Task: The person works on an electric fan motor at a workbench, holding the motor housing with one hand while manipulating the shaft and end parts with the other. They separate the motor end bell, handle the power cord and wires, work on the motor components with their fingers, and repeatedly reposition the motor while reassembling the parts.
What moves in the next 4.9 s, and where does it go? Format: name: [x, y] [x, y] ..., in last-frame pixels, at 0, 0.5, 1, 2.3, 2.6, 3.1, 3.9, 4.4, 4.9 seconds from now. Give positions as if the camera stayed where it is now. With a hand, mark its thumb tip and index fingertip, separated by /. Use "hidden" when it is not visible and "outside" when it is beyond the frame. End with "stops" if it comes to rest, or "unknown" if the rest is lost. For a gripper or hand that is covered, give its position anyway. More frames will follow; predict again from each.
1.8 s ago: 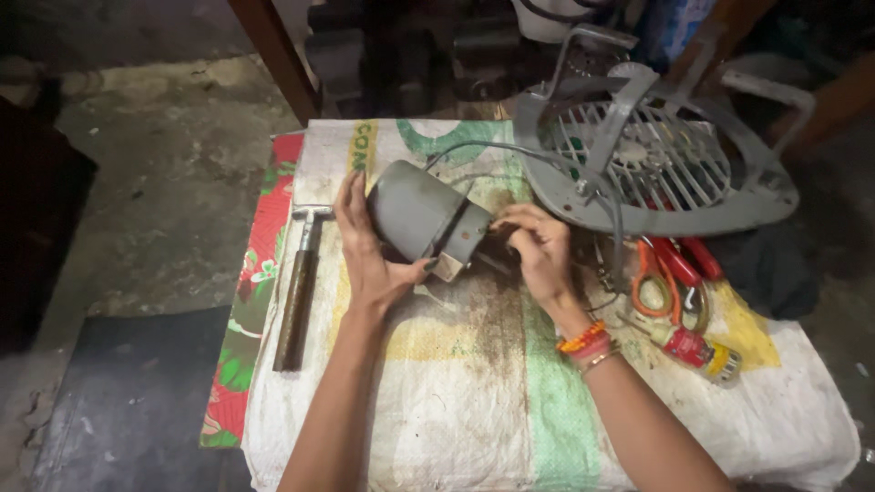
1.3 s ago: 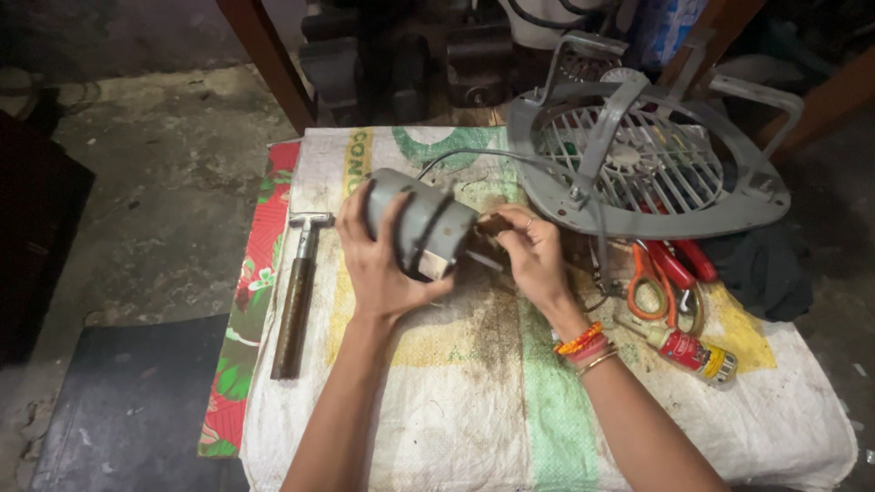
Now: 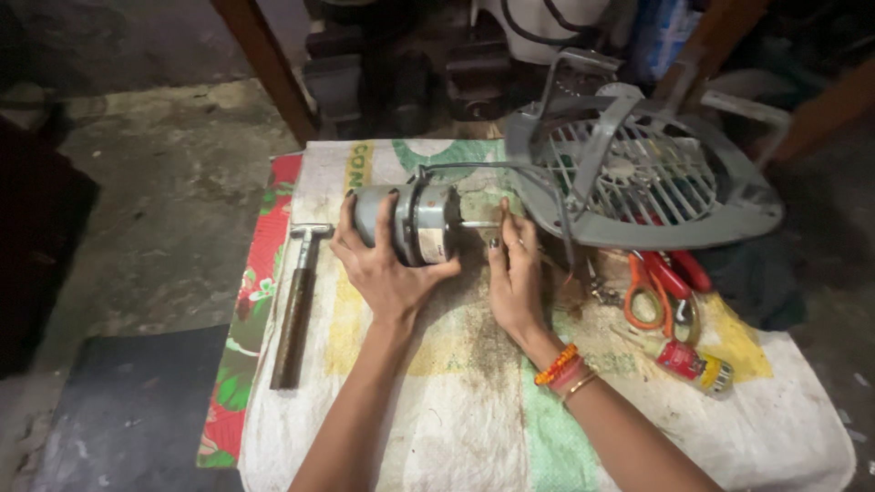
right hand: [492, 241]/[504, 194] [500, 232]/[500, 194] [500, 231]/[502, 194] [502, 239]/[493, 209] [502, 240]/[496, 208] [491, 238]/[502, 216] [492, 242]/[497, 231] stops

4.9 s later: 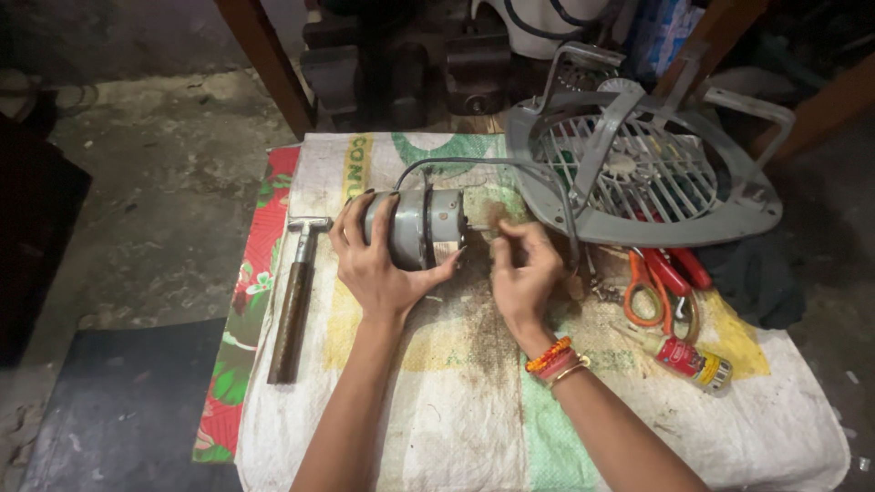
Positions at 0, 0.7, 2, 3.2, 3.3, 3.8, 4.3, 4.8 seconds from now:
folded reddish-brown sandpaper: [498, 224] [518, 228] [480, 231] [498, 223] [517, 223] [501, 220] [505, 219] [496, 222]
right hand: [497, 237]/[500, 231] [513, 235]/[517, 227] [485, 239]/[488, 232] [501, 231]/[501, 226] [515, 231]/[517, 223] [502, 230]/[502, 226] [510, 230]/[510, 224] [500, 234]/[500, 226]

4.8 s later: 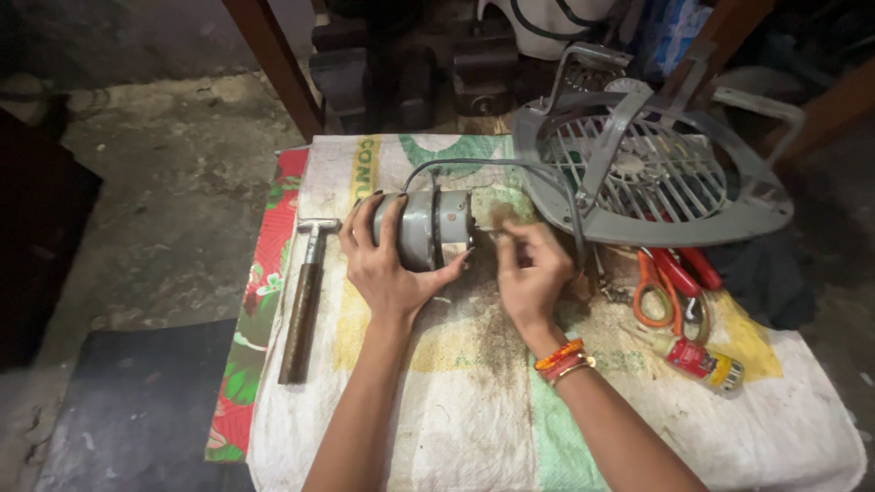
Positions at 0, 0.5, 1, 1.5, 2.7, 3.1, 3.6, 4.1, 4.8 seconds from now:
folded reddish-brown sandpaper: [503, 223] [495, 232] [505, 222] [511, 222] [506, 220] [494, 228] [485, 233] [483, 234] [503, 222]
right hand: [507, 235]/[507, 227] [500, 242]/[502, 233] [508, 236]/[509, 230] [513, 235]/[513, 231] [507, 234]/[508, 230] [500, 237]/[497, 229] [495, 242]/[496, 235] [484, 241]/[484, 236] [498, 230]/[501, 226]

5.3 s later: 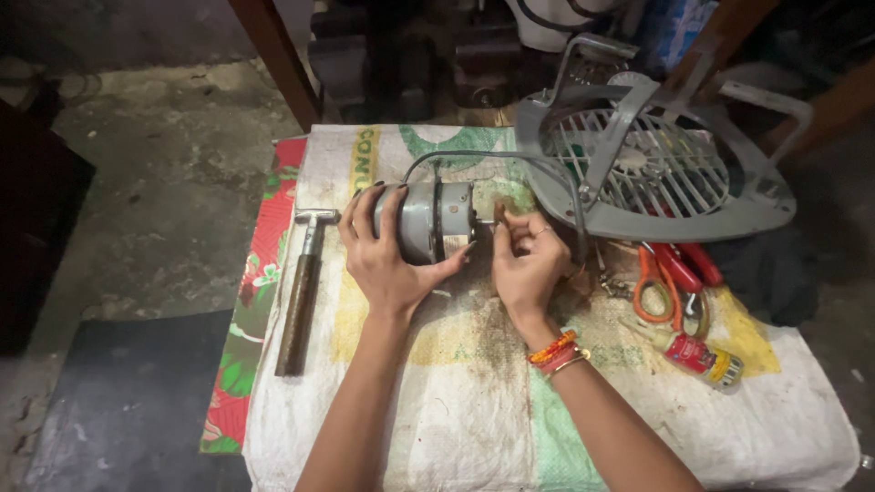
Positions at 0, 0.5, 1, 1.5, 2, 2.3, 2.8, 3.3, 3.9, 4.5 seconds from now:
grey fan motor with power cord: [424, 223] [424, 221] [426, 223] [425, 222] [423, 221] [423, 223] [423, 222] [424, 223] [418, 224] [417, 202]
folded reddish-brown sandpaper: [503, 216] [501, 216] [490, 223] [487, 226] [492, 223] [485, 227] [507, 213] [512, 215] [533, 211] [521, 212]
left hand: [468, 242]/[403, 191] [469, 241]/[403, 191] [469, 241]/[403, 190] [467, 240]/[401, 192] [468, 240]/[401, 191] [468, 240]/[401, 192] [467, 241]/[401, 193] [465, 239]/[403, 191] [472, 254]/[391, 194] [394, 220]/[392, 211]
right hand: [502, 225]/[504, 221] [498, 226]/[499, 220] [492, 229]/[492, 222] [489, 232]/[491, 228] [493, 230]/[494, 224] [489, 234]/[490, 230] [506, 226]/[507, 219] [513, 224]/[516, 218] [540, 215]/[544, 200] [528, 217]/[535, 200]

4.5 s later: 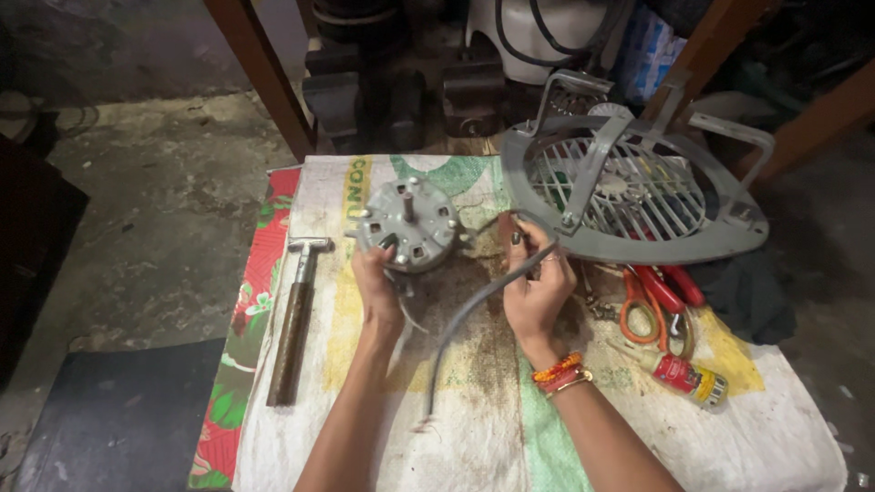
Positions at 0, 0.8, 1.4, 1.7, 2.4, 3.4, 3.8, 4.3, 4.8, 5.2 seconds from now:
grey fan motor with power cord: [409, 227] [420, 236] [435, 237] [438, 238] [436, 237] [433, 247] stops
folded reddish-brown sandpaper: [510, 235] [531, 235] [575, 265] [657, 267] [451, 180] [438, 192] [437, 194] [432, 202] stops
left hand: [386, 245]/[384, 236] [384, 230]/[391, 241] [406, 243]/[382, 190] [410, 240]/[393, 196] [411, 240]/[363, 183] [418, 226]/[428, 200] [417, 227]/[425, 201] [419, 231]/[427, 202] stops
right hand: [517, 240]/[523, 224] [541, 241]/[543, 216] [596, 255]/[587, 232] [666, 248]/[645, 236] [474, 186]/[456, 151] [441, 193]/[434, 165] [435, 199]/[430, 178] [439, 198]/[435, 194] [444, 193]/[442, 190] [442, 204]/[441, 199]

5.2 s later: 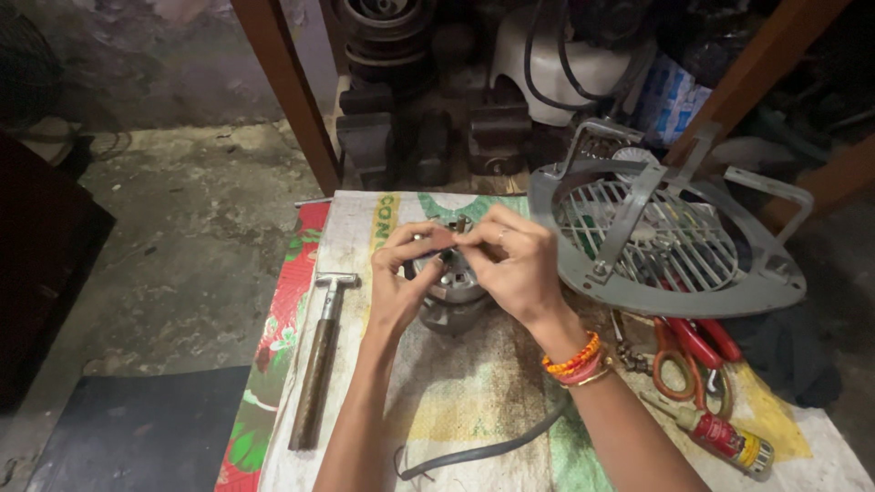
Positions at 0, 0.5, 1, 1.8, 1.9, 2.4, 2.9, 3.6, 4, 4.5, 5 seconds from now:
folded reddish-brown sandpaper: [455, 241] [460, 230] [457, 244] [456, 245] [462, 234] [483, 214] [461, 230] [475, 236] [481, 242] [491, 252] [492, 222]
left hand: [441, 265]/[450, 240] [443, 266]/[452, 238] [433, 265]/[450, 242] [432, 264]/[449, 241] [432, 265]/[448, 237] [441, 268]/[454, 241] [456, 267]/[456, 231] [460, 253]/[459, 236] [447, 240]/[450, 213] [450, 242]/[447, 229] [457, 256]/[444, 211]
right hand: [463, 240]/[462, 234] [471, 229]/[467, 222] [466, 243]/[463, 233] [467, 245]/[461, 237] [470, 231]/[467, 228] [482, 217]/[479, 202] [468, 223]/[456, 185] [477, 226]/[455, 220] [487, 243]/[457, 218] [486, 242]/[462, 219] [491, 230]/[479, 212]

